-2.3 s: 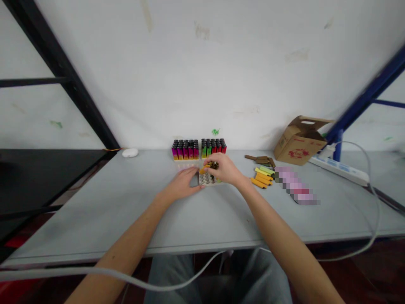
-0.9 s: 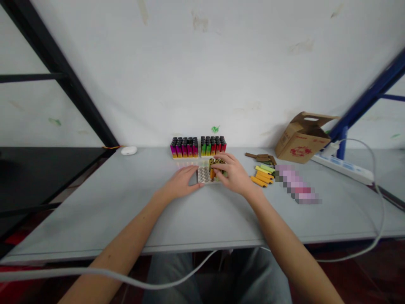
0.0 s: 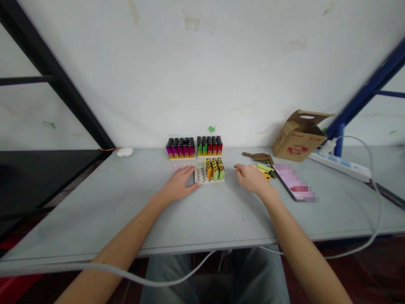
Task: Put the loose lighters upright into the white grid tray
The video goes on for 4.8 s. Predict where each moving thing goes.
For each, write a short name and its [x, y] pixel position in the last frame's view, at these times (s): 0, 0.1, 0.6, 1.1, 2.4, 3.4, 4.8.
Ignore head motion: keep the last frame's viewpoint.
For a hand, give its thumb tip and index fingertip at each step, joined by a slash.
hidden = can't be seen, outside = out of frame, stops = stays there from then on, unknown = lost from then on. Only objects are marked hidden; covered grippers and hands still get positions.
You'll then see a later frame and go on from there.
orange lighter: [243, 171] [242, 170] [237, 165] [237, 159] [243, 162] [239, 165] [238, 163]
right hand: [239, 172]/[234, 169] [236, 173]/[227, 168] [234, 166]/[234, 164] [234, 161]/[234, 162] [242, 153]/[235, 157] [238, 158]/[237, 166] [237, 160]/[238, 166]

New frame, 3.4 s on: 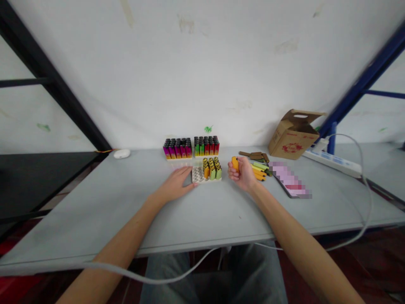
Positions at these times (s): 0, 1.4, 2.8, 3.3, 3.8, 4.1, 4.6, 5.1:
orange lighter: [235, 164] [235, 162] [228, 163] [207, 175] stops
light green lighter: [261, 165] [261, 165] [261, 165] [261, 165] [261, 165] [261, 165] [247, 165] [235, 164]
right hand: [235, 157]/[233, 165] [233, 159]/[234, 165] [231, 156]/[228, 152] [209, 177]/[204, 175] [210, 174]/[204, 172] [213, 174]/[205, 167] [238, 162]/[241, 154] [225, 173]/[222, 167]

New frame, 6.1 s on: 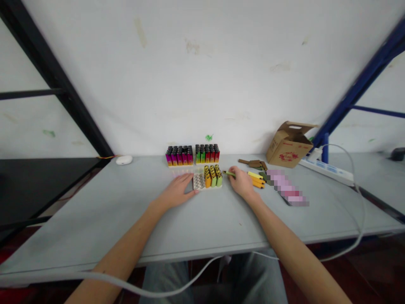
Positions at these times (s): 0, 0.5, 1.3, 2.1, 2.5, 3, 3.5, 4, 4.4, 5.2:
light green lighter: [230, 174] [236, 157] [232, 164] [234, 164] [232, 164] [233, 163] [232, 163] [230, 165] [229, 166] [224, 160]
right hand: [229, 175]/[229, 173] [233, 150]/[231, 148] [233, 158]/[227, 164] [233, 158]/[231, 166] [230, 161]/[231, 168] [233, 160]/[232, 168] [231, 160]/[231, 169] [229, 163]/[229, 169] [229, 161]/[227, 170] [226, 161]/[226, 157]

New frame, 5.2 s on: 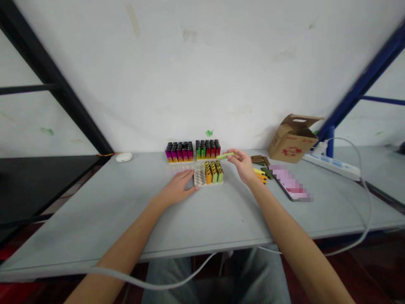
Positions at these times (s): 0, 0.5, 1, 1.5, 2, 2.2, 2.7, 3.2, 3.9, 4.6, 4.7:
light green lighter: [225, 156] [218, 158] [198, 164] [201, 166] stops
yellow lighter: [259, 171] [259, 171] [259, 171] [259, 171] [259, 171] [259, 171] hidden hidden [232, 171] [234, 165] [236, 166]
left hand: [199, 188]/[196, 172] [199, 187]/[197, 172] [199, 187]/[196, 172] [200, 187]/[198, 172] [199, 187]/[197, 172] [200, 188]/[197, 172] [199, 187]/[196, 172] [198, 187]/[194, 171] [200, 182]/[199, 164] stops
right hand: [227, 156]/[227, 153] [218, 159]/[219, 156] [200, 164]/[196, 159] [202, 166]/[197, 163] [202, 166]/[198, 165] [201, 161]/[200, 167] [242, 165]/[243, 165] [232, 167]/[227, 165] [229, 172]/[230, 172] [232, 158]/[229, 167] [234, 156]/[231, 167]

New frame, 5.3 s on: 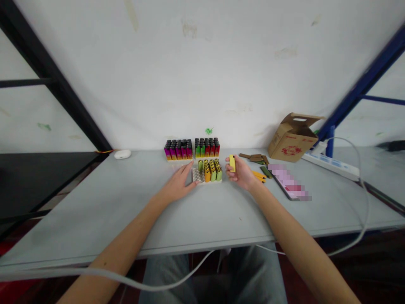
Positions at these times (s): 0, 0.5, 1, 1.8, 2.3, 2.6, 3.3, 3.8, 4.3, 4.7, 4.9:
yellow lighter: [232, 164] [236, 163] [238, 161] [233, 164] [236, 165] [235, 164] [213, 164] [201, 165] stops
left hand: [198, 181]/[194, 162] [197, 179]/[194, 162] [198, 183]/[194, 163] [197, 182]/[194, 167] [197, 182]/[196, 170] stops
right hand: [233, 155]/[228, 161] [236, 157]/[236, 165] [238, 157]/[238, 165] [234, 162]/[235, 168] [237, 158]/[232, 158] [237, 158]/[226, 154] [216, 160]/[215, 155] [200, 165]/[198, 163] [200, 166]/[197, 165] [201, 165]/[198, 165] [210, 159]/[205, 159]

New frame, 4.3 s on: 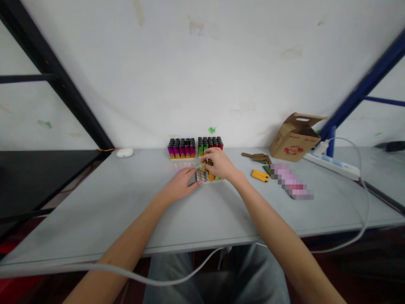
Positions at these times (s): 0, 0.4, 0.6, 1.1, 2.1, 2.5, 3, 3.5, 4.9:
orange lighter: [261, 173] [261, 173] [261, 173] [252, 171] [237, 166] [237, 151] [235, 159] [235, 160] [239, 157]
right hand: [203, 165]/[200, 164] [205, 164]/[201, 164] [213, 158]/[209, 158] [235, 171]/[237, 169] [236, 169]/[237, 167] [234, 155]/[235, 152] [231, 158]/[230, 155] [239, 151]/[226, 155] [238, 151]/[236, 159]

